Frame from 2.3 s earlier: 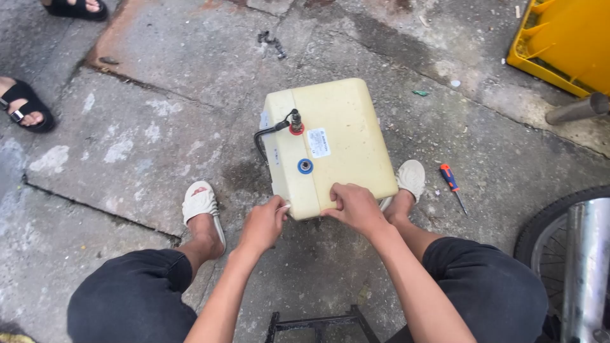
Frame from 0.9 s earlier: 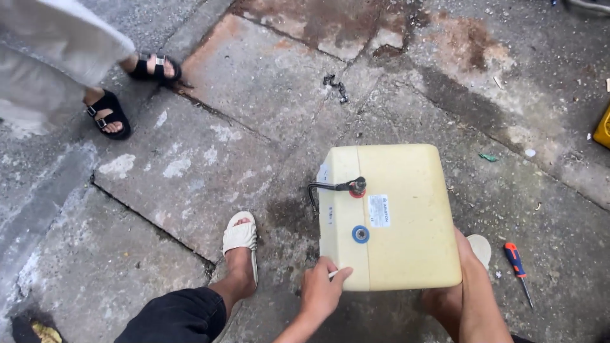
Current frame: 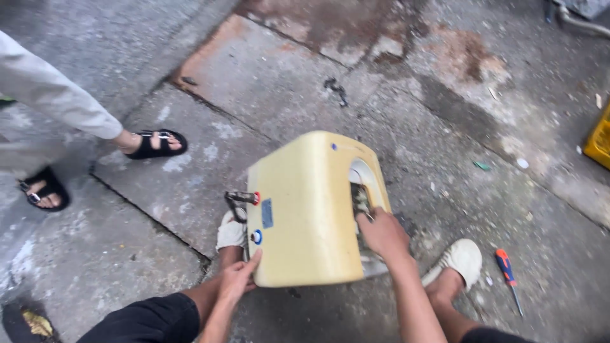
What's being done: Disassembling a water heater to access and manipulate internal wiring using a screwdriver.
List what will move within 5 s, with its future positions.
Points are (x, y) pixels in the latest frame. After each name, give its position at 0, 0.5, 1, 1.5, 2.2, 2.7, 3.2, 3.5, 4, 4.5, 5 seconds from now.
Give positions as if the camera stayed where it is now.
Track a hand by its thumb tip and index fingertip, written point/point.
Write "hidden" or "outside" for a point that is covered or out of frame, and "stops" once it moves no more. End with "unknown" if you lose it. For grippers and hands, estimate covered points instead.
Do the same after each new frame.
cream-yellow water heater: (316, 212) (334, 212) (330, 213) (327, 207) (331, 208) (404, 242) (400, 232) (391, 217) (393, 224) (394, 221) (380, 230)
left hand: (260, 253)/(253, 272) (279, 238)/(260, 261) (266, 231)/(256, 243) (253, 212)/(246, 228) (259, 211)/(253, 227) (340, 192)/(324, 202) (326, 178)/(330, 180) (339, 210)/(317, 189) (328, 232)/(333, 207) (357, 243)/(324, 215) (327, 227)/(313, 213)
right hand: (360, 215)/(369, 213) (389, 200)/(384, 204) (382, 206)/(384, 209) (367, 223)/(378, 212) (367, 227)/(380, 217) (426, 254)/(447, 261) (388, 220)/(424, 235) (379, 200)/(407, 213) (367, 227)/(395, 230) (446, 217)/(456, 209) (414, 257)/(441, 275)

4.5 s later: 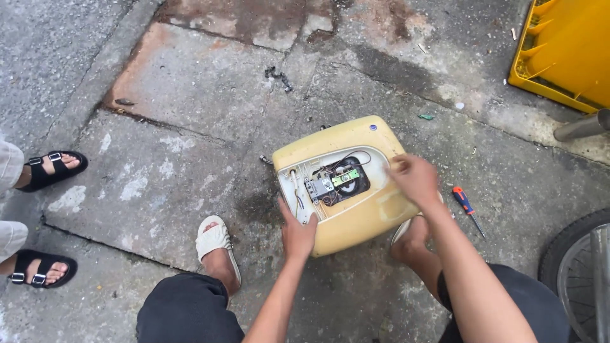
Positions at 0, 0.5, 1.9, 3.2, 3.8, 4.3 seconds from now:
cream-yellow water heater: (343, 186) (333, 198) (333, 200) (333, 202) (333, 201) (324, 198)
left hand: (315, 215)/(280, 199) (284, 209)/(270, 200) (278, 187)/(281, 197) stops
right hand: (385, 170)/(393, 160) (365, 213)/(395, 222) (365, 213)/(399, 216) (364, 215)/(397, 219) (365, 215)/(397, 220) outside

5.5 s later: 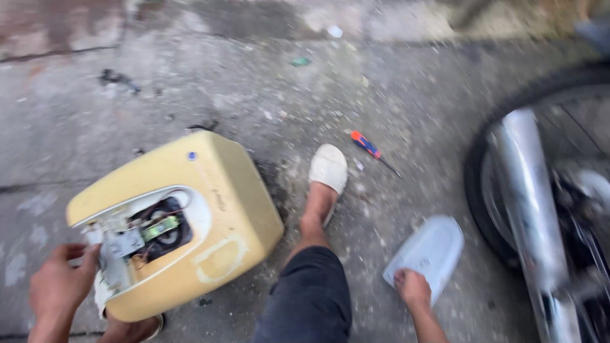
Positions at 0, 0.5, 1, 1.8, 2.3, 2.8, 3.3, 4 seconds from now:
left hand: (97, 245)/(85, 251) (66, 274)/(58, 270) (26, 260)/(20, 251) (61, 252)/(66, 241) (83, 235)/(87, 233) (90, 234)/(90, 234) (98, 226)/(98, 226) (94, 229)/(94, 235)

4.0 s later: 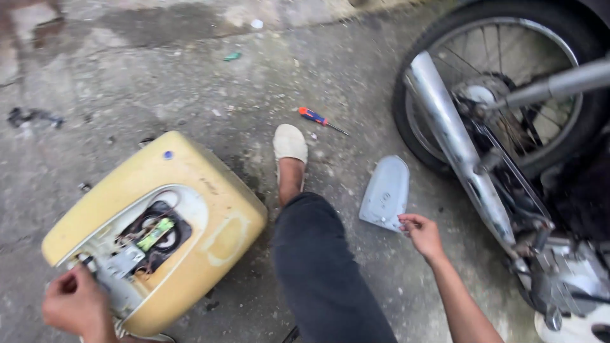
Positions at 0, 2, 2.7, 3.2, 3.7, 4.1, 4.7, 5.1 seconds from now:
blue and orange screwdriver: (320, 119) (320, 119) (320, 119) (311, 111) (312, 104) (218, 43) (58, 169) (43, 185)
left hand: (76, 265)/(77, 272) (92, 254)/(89, 265) (230, 173)/(229, 163) (209, 217)/(209, 219) unknown

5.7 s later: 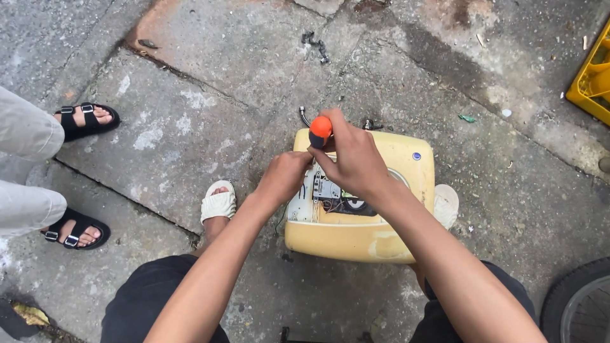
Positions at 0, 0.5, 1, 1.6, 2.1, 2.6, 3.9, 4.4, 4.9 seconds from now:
blue and orange screwdriver: (318, 139) (315, 144) (318, 147) (316, 153) (315, 155) (310, 153) stops
left hand: (307, 166)/(310, 169) (307, 164)/(310, 167) (314, 171)/(308, 129) (328, 162)/(318, 127) (319, 169)/(324, 135) (320, 166)/(318, 137) (321, 166)/(318, 129) (322, 169)/(322, 133) (318, 167)/(320, 133)
right hand: (314, 151)/(319, 124) (313, 155)/(314, 130) (308, 159)/(318, 139) (322, 159)/(301, 129) (314, 153)/(319, 146) (301, 160)/(321, 144) (308, 157)/(322, 133) (309, 157)/(325, 138) (309, 160)/(324, 145)

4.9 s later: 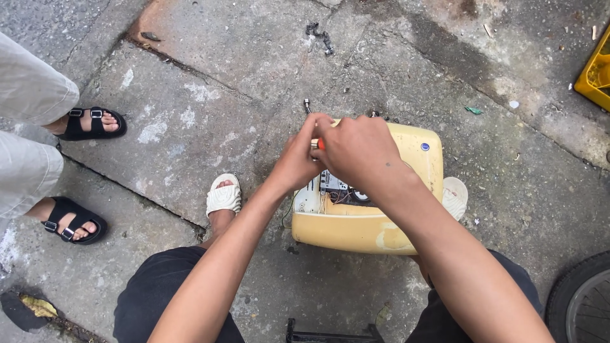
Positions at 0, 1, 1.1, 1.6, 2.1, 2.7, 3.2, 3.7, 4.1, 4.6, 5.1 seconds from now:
left hand: (326, 160)/(329, 125) (325, 159)/(326, 126) (323, 156)/(324, 127) (325, 157)/(324, 127) (322, 156)/(328, 124) (324, 152)/(324, 125) (315, 152)/(316, 143) (285, 126)/(289, 119) (285, 122)/(289, 119) (292, 143)/(296, 152) (475, 248)/(474, 254)
right hand: (318, 152)/(333, 137) (320, 156)/(330, 138) (318, 145)/(337, 137) (318, 152)/(338, 139) (327, 149)/(335, 137) (329, 147)/(332, 134) (309, 141)/(322, 132) (318, 131)/(320, 131) (286, 146)/(285, 146) (400, 205)/(391, 197) outside

